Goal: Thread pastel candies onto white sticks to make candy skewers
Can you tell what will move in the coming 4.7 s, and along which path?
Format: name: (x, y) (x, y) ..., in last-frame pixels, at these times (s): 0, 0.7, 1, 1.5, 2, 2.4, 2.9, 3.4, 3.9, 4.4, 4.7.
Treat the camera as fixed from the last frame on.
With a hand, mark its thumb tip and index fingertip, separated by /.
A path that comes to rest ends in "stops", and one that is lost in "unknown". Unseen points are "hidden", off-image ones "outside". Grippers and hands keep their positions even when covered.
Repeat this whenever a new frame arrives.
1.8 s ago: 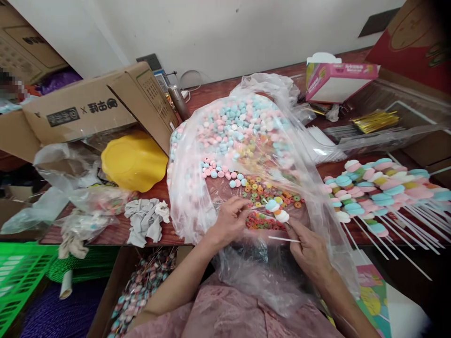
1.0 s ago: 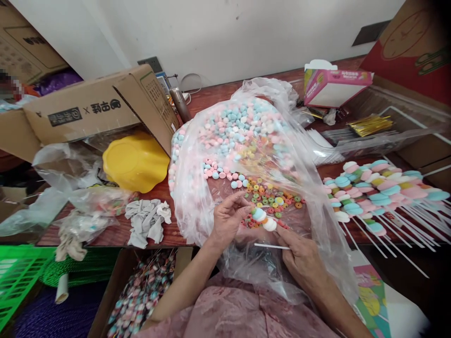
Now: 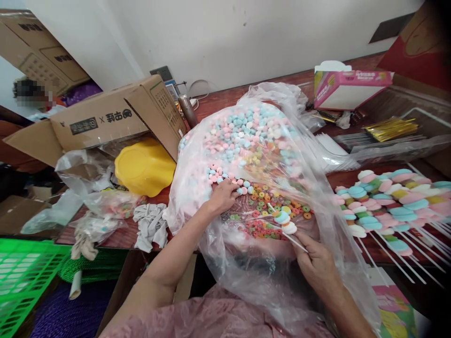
white stick with white and blue candies: (287, 224) (281, 227) (279, 229) (277, 233) (274, 234) (273, 234) (271, 233) (272, 233) (269, 233) (267, 227) (269, 231)
white skewer stick: (295, 242) (288, 249) (282, 251) (279, 257) (276, 254) (274, 254) (272, 257) (271, 252) (272, 256) (266, 249) (266, 252)
blue and white round candy: hidden (249, 193) (256, 209) (252, 211) (252, 215) (251, 212) (250, 213) (251, 213) (253, 213) (252, 211) (257, 216)
left hand: (237, 193)/(239, 194) (251, 199)/(251, 190) (261, 217)/(259, 206) (256, 216)/(254, 204) (255, 219)/(253, 213) (254, 216)/(252, 207) (254, 217)/(250, 209) (254, 219)/(253, 209) (254, 218)/(256, 211) (249, 219)/(256, 210) (251, 223)/(260, 215)
right hand: (295, 241)/(282, 235) (288, 239)/(279, 236) (289, 243)/(278, 234) (293, 251)/(280, 244) (291, 251)/(280, 248) (289, 250)/(278, 244) (287, 250)/(275, 244) (288, 251)/(274, 244) (283, 251)/(269, 244) (280, 244)/(268, 241) (283, 247)/(269, 239)

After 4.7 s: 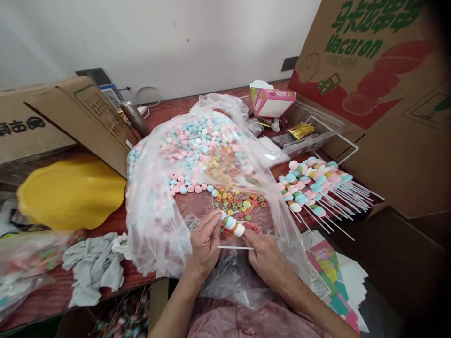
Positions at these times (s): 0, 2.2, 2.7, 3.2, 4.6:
white skewer stick: (236, 248) (263, 228) (268, 233) (260, 222) (234, 232)
left hand: (218, 224)/(225, 214) (204, 192)/(208, 194) (209, 203)/(218, 199) (213, 202)/(222, 199) (225, 221)/(221, 216)
right hand: (249, 238)/(237, 235) (264, 233)/(257, 222) (268, 233)/(260, 221) (264, 227)/(257, 215) (248, 245)/(232, 233)

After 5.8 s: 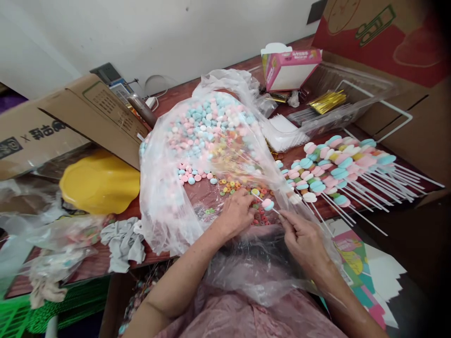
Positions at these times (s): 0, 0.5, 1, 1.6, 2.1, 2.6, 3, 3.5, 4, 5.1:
white skewer stick: (273, 209) (280, 213) (277, 217) (249, 220) (246, 222) (262, 221) (257, 228) (264, 224) (261, 218) (257, 220)
pink and blue round candy: (268, 205) (275, 209) (272, 213) (244, 216) (240, 219) (256, 217) (252, 225) (260, 220) (255, 215) (255, 217)
yellow ring candy: hidden hidden hidden (218, 207) (217, 208) (225, 213) (231, 217) (251, 217) (249, 212) (248, 213)
left hand: (253, 207)/(258, 207) (255, 208)/(261, 206) (252, 206)/(255, 201) (217, 208)/(218, 200) (217, 211)/(217, 203) (235, 223)/(229, 222) (232, 220)/(229, 215) (250, 227)/(248, 217) (232, 197)/(230, 197) (251, 217)/(252, 217)
right hand: (284, 218)/(275, 212) (292, 225)/(284, 219) (290, 228)/(279, 222) (263, 229)/(251, 223) (258, 231)/(247, 226) (274, 230)/(266, 226) (268, 236)/(259, 231) (273, 232)/(265, 228) (271, 227)/(262, 224) (265, 226)/(257, 221)

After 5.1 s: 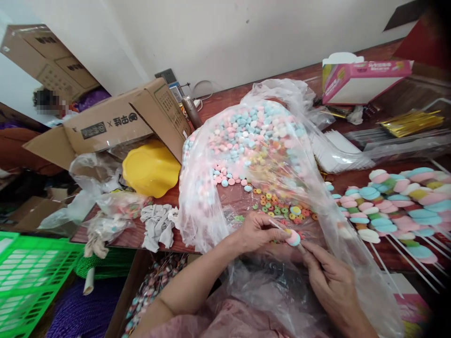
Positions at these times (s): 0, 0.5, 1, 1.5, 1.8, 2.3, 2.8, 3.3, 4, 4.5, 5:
white skewer stick: (297, 243) (295, 237) (293, 238) (292, 239) (293, 242) (288, 248) (280, 252) (278, 245) (284, 246) (286, 247) (316, 235)
pink and blue round candy: (293, 238) (291, 232) (289, 234) (287, 234) (288, 237) (281, 243) (274, 245) (272, 238) (277, 240) (281, 244) (312, 230)
yellow ring candy: (288, 232) (285, 226) (281, 227) (277, 226) (278, 229) (271, 234) (263, 236) (264, 229) hidden hidden hidden
blue, white and pink round candy: hidden hidden hidden hidden (247, 204) (255, 219) (254, 224) (255, 218) hidden hidden (300, 218)
left hand: (296, 239)/(292, 239) (224, 183)/(225, 187) (230, 182)/(233, 184) (234, 192)/(241, 192) (250, 203)/(250, 199) (258, 224)/(253, 215) (253, 228)/(259, 227) (256, 223)/(249, 203) (269, 238)/(279, 224) (277, 247)/(290, 234) (270, 209)/(271, 210)
right hand: (305, 252)/(294, 244) (300, 246)/(294, 242) (298, 247)/(292, 243) (297, 247)/(290, 243) (299, 250)/(290, 247) (299, 261)/(287, 253) (291, 265)/(277, 250) (285, 254)/(276, 250) (293, 255)/(282, 251) (291, 252)/(274, 249) (318, 238)/(311, 236)

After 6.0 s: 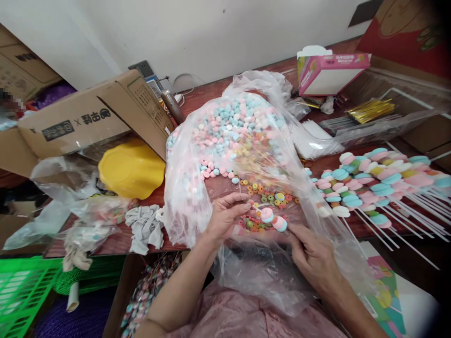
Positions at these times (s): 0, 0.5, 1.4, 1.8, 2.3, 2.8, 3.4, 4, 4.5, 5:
white skewer stick: (283, 226) (277, 230) (281, 223) (287, 222) (285, 221) (284, 221) (284, 222) (282, 222) (285, 223) (274, 230)
pink and blue round candy: (280, 223) (273, 226) (278, 220) (283, 219) (282, 219) (281, 219) (281, 220) (279, 220) (281, 220) (271, 226)
blue, white and pink round candy: (267, 215) (262, 217) (268, 213) (272, 211) (272, 212) (270, 211) (270, 212) (267, 212) (269, 213) (257, 218)
yellow-green ring candy: (251, 202) (249, 209) (259, 208) hidden hidden hidden hidden hidden hidden hidden
white and pink round candy: hidden hidden hidden hidden hidden hidden hidden hidden (217, 193) (239, 205)
left hand: (253, 207)/(250, 200) (255, 216)/(249, 201) (260, 202)/(261, 200) (208, 176)/(210, 177) (193, 177)/(194, 176) (205, 173)/(209, 175) (203, 172)/(206, 171) (224, 198)/(230, 196) (221, 195)/(223, 192) (240, 206)/(240, 197)
right hand: (292, 233)/(282, 228) (284, 236)/(274, 231) (285, 229)/(277, 224) (291, 229)/(285, 223) (289, 229)/(282, 223) (288, 228)/(281, 223) (288, 229)/(281, 224) (286, 227)/(280, 222) (289, 229)/(282, 224) (280, 236)/(271, 228)

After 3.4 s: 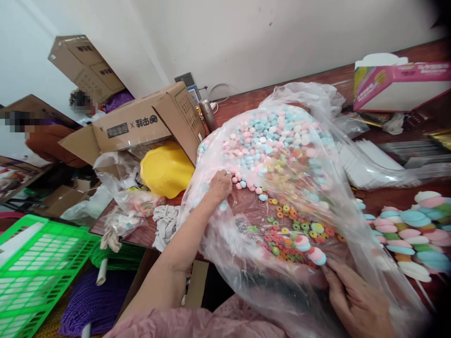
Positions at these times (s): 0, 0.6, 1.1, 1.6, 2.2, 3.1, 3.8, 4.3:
white skewer stick: (321, 260) (319, 260) (323, 263) (310, 270) (308, 271) (303, 267) (308, 268) (409, 269)
pink and blue round candy: (316, 256) (314, 256) (318, 258) (305, 264) (304, 265) (298, 261) (301, 260) (400, 260)
blue, white and pink round candy: (302, 243) (299, 242) (303, 244) (288, 248) (288, 251) (283, 246) (286, 246) (376, 239)
white and pink round candy: hidden hidden (242, 208) (269, 230) (272, 236) (271, 234) (274, 236) (355, 220)
left hand: (229, 182)/(232, 181) (248, 214)/(255, 213) (247, 211)/(249, 208) (272, 232)/(270, 220) (277, 244)/(278, 233) (267, 229)/(274, 223) (272, 235)/(279, 225) (269, 233)/(263, 210)
right hand: (326, 271)/(316, 261) (324, 268)/(316, 259) (328, 272)/(320, 263) (317, 279)/(306, 266) (320, 285)/(305, 274) (314, 279)/(298, 266) (320, 281)/(301, 271) (416, 284)/(393, 267)

